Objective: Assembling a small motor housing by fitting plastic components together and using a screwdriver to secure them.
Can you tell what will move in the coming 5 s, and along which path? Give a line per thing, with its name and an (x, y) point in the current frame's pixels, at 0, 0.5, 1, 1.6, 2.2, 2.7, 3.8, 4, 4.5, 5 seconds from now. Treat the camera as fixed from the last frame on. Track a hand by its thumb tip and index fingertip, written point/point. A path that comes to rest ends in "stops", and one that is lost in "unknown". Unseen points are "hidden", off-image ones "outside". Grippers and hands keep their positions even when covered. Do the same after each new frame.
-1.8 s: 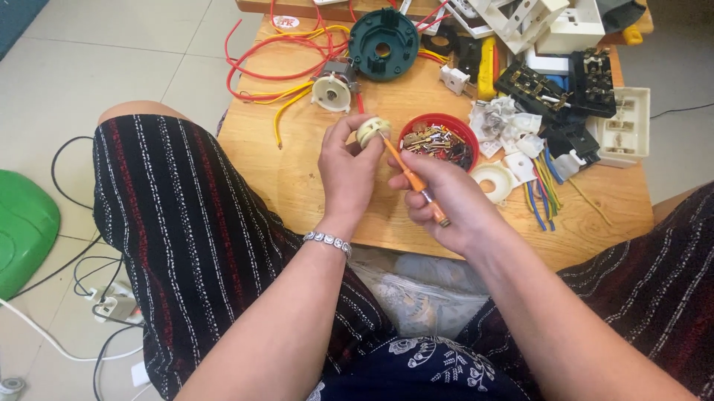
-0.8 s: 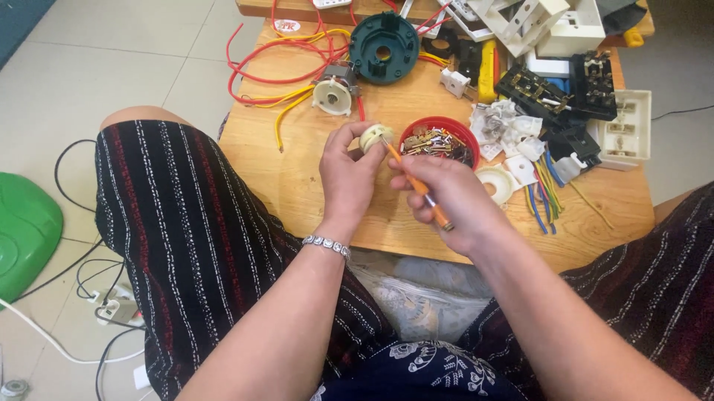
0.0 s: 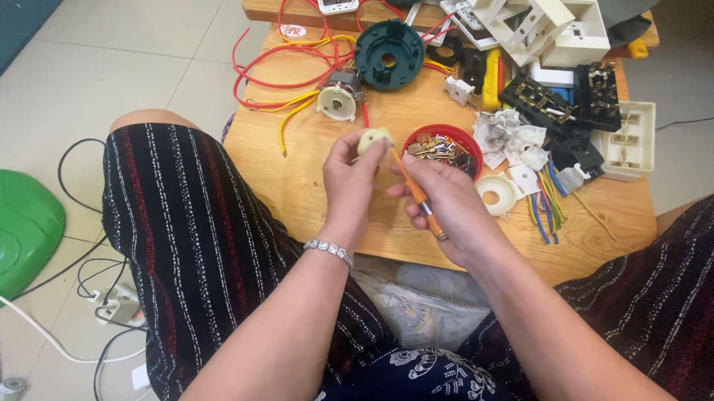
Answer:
orange screwdriver: (418, 194) (409, 167) (407, 167) (405, 168) (406, 184) (402, 178) (411, 179) (410, 179) (415, 191) (415, 193)
right hand: (408, 155)/(397, 168) (406, 174)/(407, 155) (411, 177)/(405, 161) (409, 176)/(403, 161) (411, 174)/(396, 168) (402, 175)/(397, 173) (405, 184)/(398, 166) (402, 188)/(397, 170) (405, 169)/(393, 173) (410, 167)/(396, 175)

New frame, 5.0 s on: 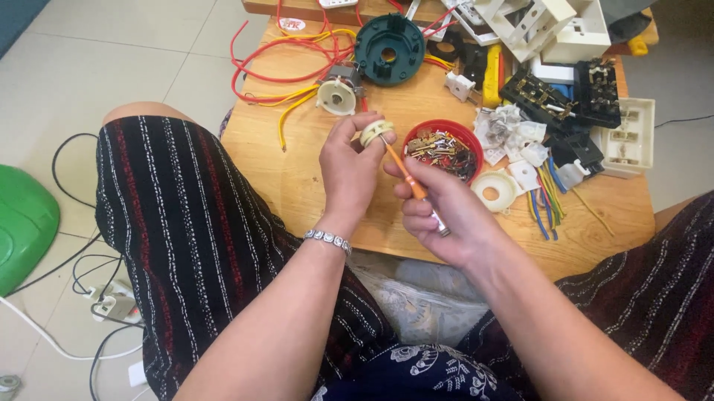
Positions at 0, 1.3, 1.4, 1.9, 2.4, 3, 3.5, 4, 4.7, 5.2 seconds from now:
small round cream plastic socket insert: (376, 133) (380, 133) (377, 133) (380, 134) (374, 133) (376, 134) (378, 132) (380, 135) (379, 137) (408, 147)
orange screwdriver: (414, 186) (414, 187) (412, 187) (419, 185) (415, 181) (410, 178) (416, 184) (406, 164) (420, 184) (452, 146)
left hand: (391, 132)/(381, 118) (394, 135)/(383, 118) (393, 135)/(380, 119) (396, 134)/(383, 118) (389, 133)/(378, 117) (392, 134)/(380, 119) (393, 133)/(382, 120) (394, 137)/(384, 124) (391, 139)/(383, 125) (402, 136)/(398, 125)
right hand: (409, 159)/(395, 168) (407, 155)/(395, 168) (396, 168)/(400, 166) (409, 161)/(399, 166) (407, 149)/(400, 159) (404, 164)/(395, 161) (405, 157)/(397, 169) (410, 169)/(405, 164) (413, 161)/(405, 167) (428, 147)/(427, 143)

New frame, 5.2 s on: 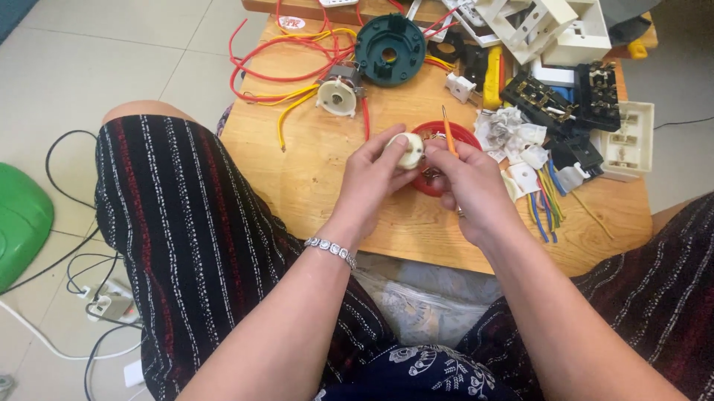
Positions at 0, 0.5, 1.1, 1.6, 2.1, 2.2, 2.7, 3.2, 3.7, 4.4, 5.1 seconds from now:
small round cream plastic socket insert: (408, 149) (410, 153) (415, 155) (420, 154) (416, 153) (415, 152) (415, 147) (418, 145) (410, 134) (381, 133) (380, 135)
orange screwdriver: (452, 148) (452, 149) (452, 148) (454, 150) (453, 146) (452, 146) (452, 142) (455, 141) (460, 140) (400, 162) (401, 160)
left hand: (403, 138)/(398, 126) (396, 141)/(407, 127) (403, 138)/(409, 126) (403, 132)/(415, 128) (402, 131)/(412, 122) (402, 131)/(413, 120) (399, 132)/(413, 119) (406, 142)/(415, 123) (409, 131)/(404, 116) (357, 128)/(371, 130) (360, 127)/(367, 115)
right hand: (429, 150)/(427, 145) (427, 151)/(426, 140) (427, 150)/(428, 142) (433, 146)/(431, 147) (426, 145)/(427, 135) (426, 145)/(427, 135) (423, 151)/(429, 134) (424, 153)/(430, 129) (428, 143)/(436, 123) (406, 176)/(398, 154) (407, 177)/(400, 151)

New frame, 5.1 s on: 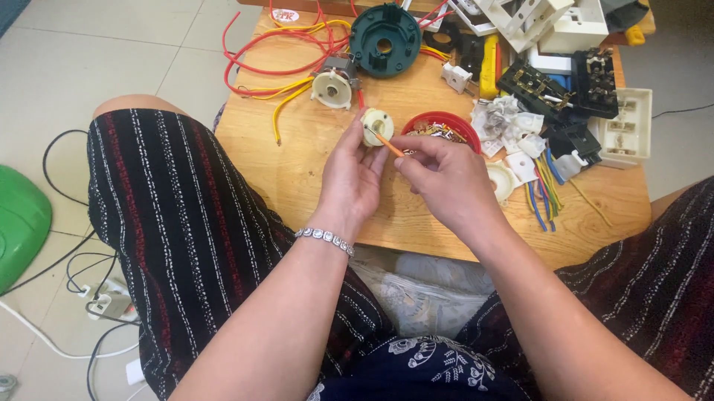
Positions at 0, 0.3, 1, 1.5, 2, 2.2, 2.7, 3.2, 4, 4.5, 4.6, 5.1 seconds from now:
small round cream plastic socket insert: (376, 127) (376, 127) (361, 138) (362, 142) (356, 145) (358, 145) (362, 149) (363, 145) (375, 144) (360, 144) (368, 145) (407, 152)
orange screwdriver: (396, 153) (397, 153) (387, 171) (397, 163) (401, 158) (402, 159) (403, 161) (401, 160) (413, 179) (402, 157) (409, 146) (441, 146)
left hand: (355, 119)/(362, 107) (357, 118)/(361, 106) (330, 123)/(358, 108) (323, 104)/(369, 100) (329, 108)/(374, 124) (343, 122)/(375, 126) (351, 119)/(375, 135) (347, 118)/(377, 139) (364, 126)/(387, 147) (345, 103)/(373, 131) (371, 122)/(378, 123) (404, 134)/(402, 136)
right hand: (403, 169)/(395, 143) (406, 168)/(399, 141) (387, 184)/(374, 164) (398, 174)/(384, 152) (408, 172)/(393, 154) (407, 173)/(394, 152) (406, 173)/(392, 151) (405, 172)/(393, 151) (410, 167)/(398, 162) (410, 160)/(402, 147) (413, 157)/(409, 144) (412, 155)/(421, 151)

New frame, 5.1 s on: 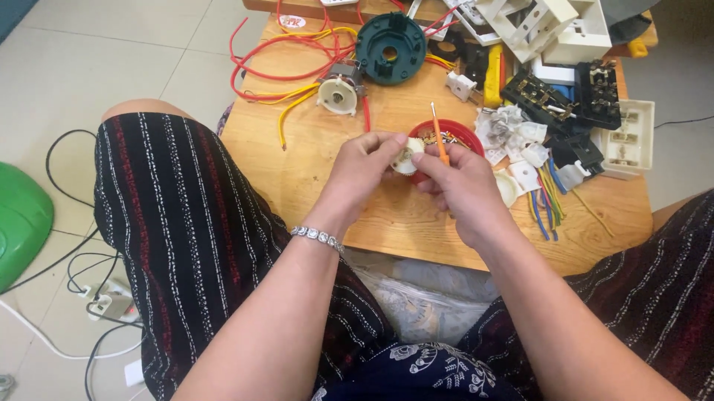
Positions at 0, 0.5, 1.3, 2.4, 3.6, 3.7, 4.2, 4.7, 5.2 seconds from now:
small round cream plastic socket insert: (408, 156) (410, 153) (423, 150) (426, 148) (421, 146) (422, 146) (395, 136) (377, 128) (381, 131)
orange screwdriver: (442, 150) (447, 147) (457, 143) (465, 146) (464, 149) (465, 149) (447, 147) (410, 164) (410, 163)
left hand: (406, 138)/(404, 140) (404, 136)/(407, 140) (417, 149)/(418, 129) (409, 139)/(410, 133) (410, 143)/(408, 130) (413, 144)/(408, 129) (397, 139)/(388, 121) (380, 138)/(372, 112) (383, 140)/(377, 116)
right hand: (413, 159)/(422, 155) (418, 155)/(424, 153) (431, 155)/(436, 136) (438, 144)/(435, 137) (435, 141)/(438, 139) (435, 146)/(439, 138) (423, 158)/(432, 134) (410, 180)/(406, 159) (412, 174)/(406, 155)

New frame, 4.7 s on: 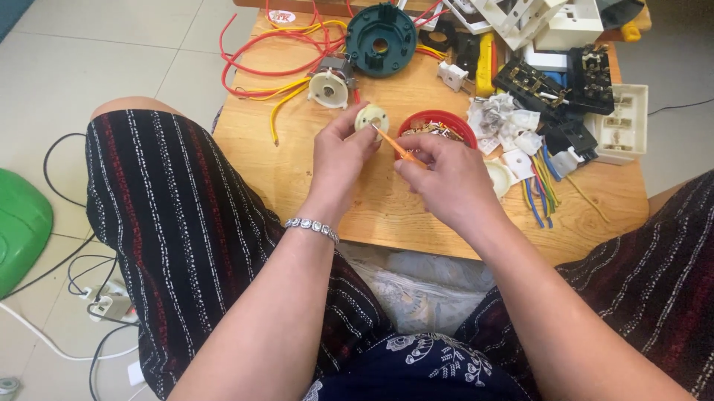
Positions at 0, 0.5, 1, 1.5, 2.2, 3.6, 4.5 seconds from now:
small round cream plastic socket insert: (371, 120) (376, 123) (377, 122) (377, 122) (384, 123) (400, 127) (418, 144)
orange screwdriver: (405, 155) (405, 154) (404, 152) (399, 148) (414, 160) (479, 119) (513, 157)
left hand: (375, 130)/(366, 104) (378, 132)/(371, 108) (379, 134)/(371, 108) (381, 132)/(374, 105) (382, 134)/(377, 107) (379, 114)/(386, 121) (413, 125)/(413, 126)
right hand: (406, 171)/(401, 151) (408, 165)/(401, 146) (404, 169)/(401, 151) (404, 157)/(401, 144) (412, 153)/(401, 146) (467, 128)/(471, 111) (407, 147)/(421, 119)

